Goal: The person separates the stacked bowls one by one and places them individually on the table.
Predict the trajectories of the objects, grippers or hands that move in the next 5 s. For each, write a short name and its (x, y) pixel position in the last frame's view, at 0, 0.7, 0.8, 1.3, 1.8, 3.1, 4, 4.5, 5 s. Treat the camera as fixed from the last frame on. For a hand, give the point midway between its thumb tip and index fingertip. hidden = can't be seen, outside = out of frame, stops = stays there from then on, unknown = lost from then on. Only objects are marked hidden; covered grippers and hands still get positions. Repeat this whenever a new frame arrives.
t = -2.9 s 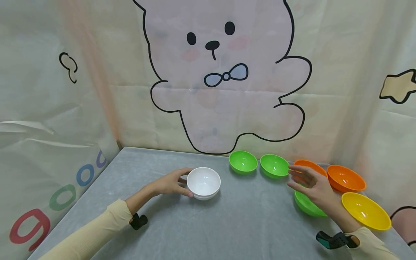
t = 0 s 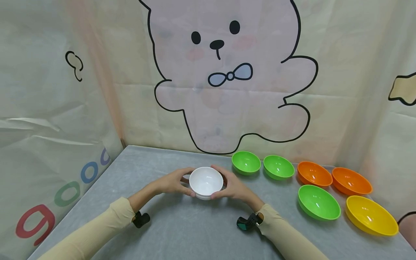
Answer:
small white bowl: (206, 181) (206, 181) (206, 182) (206, 181) (208, 176) (230, 172) (250, 181) (261, 187) (269, 190)
right hand: (213, 181) (211, 182) (211, 182) (211, 181) (213, 176) (237, 172) (257, 181) (268, 187) (276, 190)

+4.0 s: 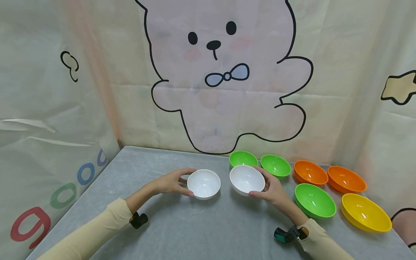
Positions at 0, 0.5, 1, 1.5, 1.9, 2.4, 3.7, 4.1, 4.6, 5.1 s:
small white bowl: (247, 180) (258, 186) (266, 189) (267, 189) (267, 190) (270, 189) stops
small white bowl: (204, 184) (204, 184) (204, 184) (204, 184) (204, 185) (204, 184) (205, 184) (205, 184) (208, 183) (218, 182)
right hand: (254, 180) (265, 186) (273, 189) (273, 189) stops

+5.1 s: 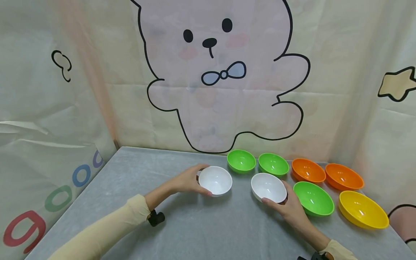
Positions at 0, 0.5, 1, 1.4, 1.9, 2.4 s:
small white bowl: (215, 181) (223, 181) (229, 182) (232, 182) stops
left hand: (214, 181) (222, 180) (227, 181) (231, 182) stops

